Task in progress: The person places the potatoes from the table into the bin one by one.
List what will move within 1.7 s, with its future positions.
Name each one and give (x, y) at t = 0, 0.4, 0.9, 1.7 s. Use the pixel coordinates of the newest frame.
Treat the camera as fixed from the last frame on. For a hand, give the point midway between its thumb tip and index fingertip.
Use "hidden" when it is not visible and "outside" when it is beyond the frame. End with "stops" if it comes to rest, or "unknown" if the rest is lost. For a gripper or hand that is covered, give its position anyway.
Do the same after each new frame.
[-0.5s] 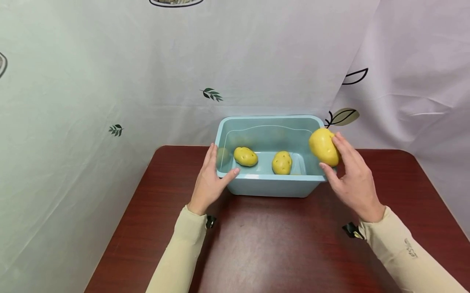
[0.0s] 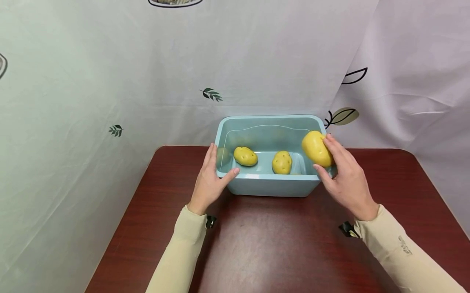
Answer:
yellow potato: (317, 149) (314, 150) (311, 151) (292, 164)

